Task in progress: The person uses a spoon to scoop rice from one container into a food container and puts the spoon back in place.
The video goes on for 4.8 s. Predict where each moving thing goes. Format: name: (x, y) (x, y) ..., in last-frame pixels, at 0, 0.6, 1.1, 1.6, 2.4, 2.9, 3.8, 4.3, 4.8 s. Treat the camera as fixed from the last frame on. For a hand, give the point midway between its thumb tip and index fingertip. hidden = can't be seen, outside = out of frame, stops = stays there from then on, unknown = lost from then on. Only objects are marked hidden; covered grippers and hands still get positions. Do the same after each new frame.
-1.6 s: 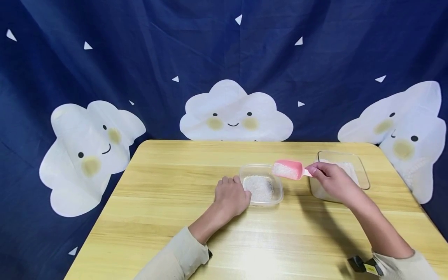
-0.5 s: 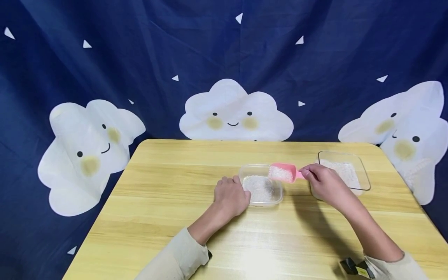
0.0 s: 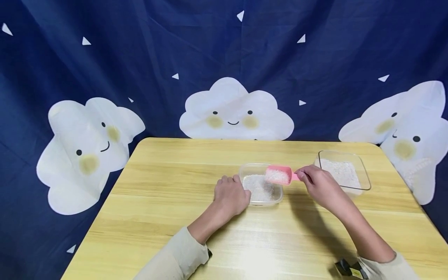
pink plastic scoop: (281, 176) (279, 179) (278, 182) (277, 183) (277, 182) (281, 175) (305, 168) (320, 165) (334, 160)
right hand: (297, 175) (294, 178) (292, 182) (291, 183) (290, 182) (297, 178) (322, 175) (338, 172) (354, 168)

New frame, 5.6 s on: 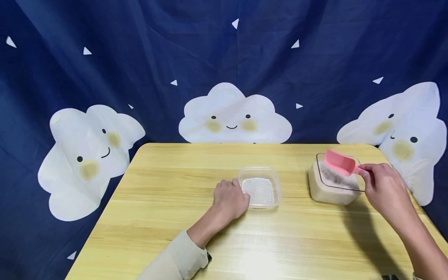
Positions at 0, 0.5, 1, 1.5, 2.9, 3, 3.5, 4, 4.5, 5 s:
pink plastic scoop: (342, 164) (344, 166) (344, 168) (342, 171) (334, 175) (334, 175) (335, 175) (337, 176) (340, 176) (341, 174)
right hand: (363, 170) (365, 171) (364, 171) (360, 173) (350, 177) (349, 177) (349, 177) (357, 178) (362, 177) (365, 176)

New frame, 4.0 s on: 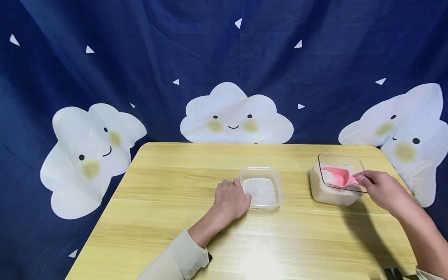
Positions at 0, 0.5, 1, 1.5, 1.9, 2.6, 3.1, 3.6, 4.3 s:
pink plastic scoop: (339, 177) (341, 176) (342, 175) (343, 173) (346, 172) (346, 167) (334, 166) (321, 169) (297, 173)
right hand: (359, 178) (364, 178) (366, 177) (367, 176) (369, 178) (365, 174) (353, 172) (342, 173) (317, 174)

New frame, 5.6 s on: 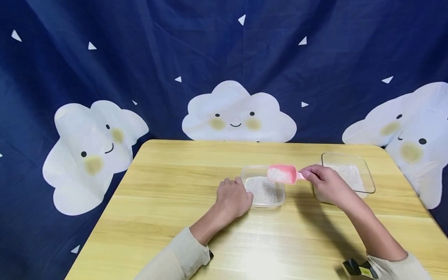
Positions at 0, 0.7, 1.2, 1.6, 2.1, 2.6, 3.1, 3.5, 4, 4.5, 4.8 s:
pink plastic scoop: (285, 174) (283, 176) (282, 180) (280, 180) (278, 180) (278, 180) (282, 178) (289, 177) (306, 176) (324, 173) (334, 169)
right hand: (302, 174) (299, 176) (297, 179) (294, 179) (290, 179) (290, 181) (297, 177) (307, 177) (326, 178) (345, 176) (357, 172)

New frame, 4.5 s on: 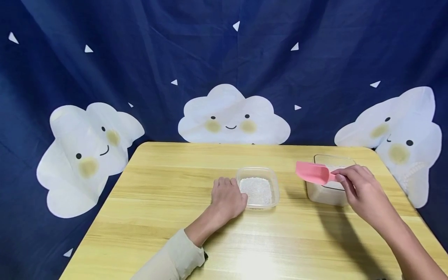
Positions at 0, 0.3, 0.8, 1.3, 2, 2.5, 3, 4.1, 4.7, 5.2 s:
pink plastic scoop: (316, 173) (326, 169) (336, 169) (339, 170) (344, 174) (341, 176) (335, 176) (335, 178) (337, 178) (338, 179)
right hand: (336, 176) (347, 172) (358, 172) (362, 172) (366, 175) (360, 176) (353, 175) (352, 178) (359, 179) (362, 180)

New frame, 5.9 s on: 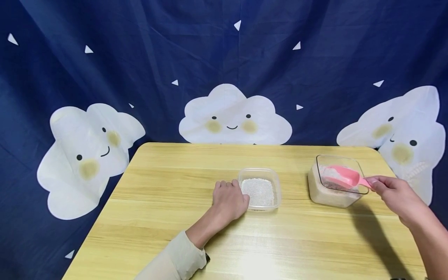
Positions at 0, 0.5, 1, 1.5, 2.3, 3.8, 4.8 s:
pink plastic scoop: (345, 177) (345, 173) (334, 170) (320, 171) (297, 171) (281, 176) (275, 179)
right hand: (371, 180) (365, 179) (354, 176) (340, 175) (316, 173) (296, 175) (288, 179)

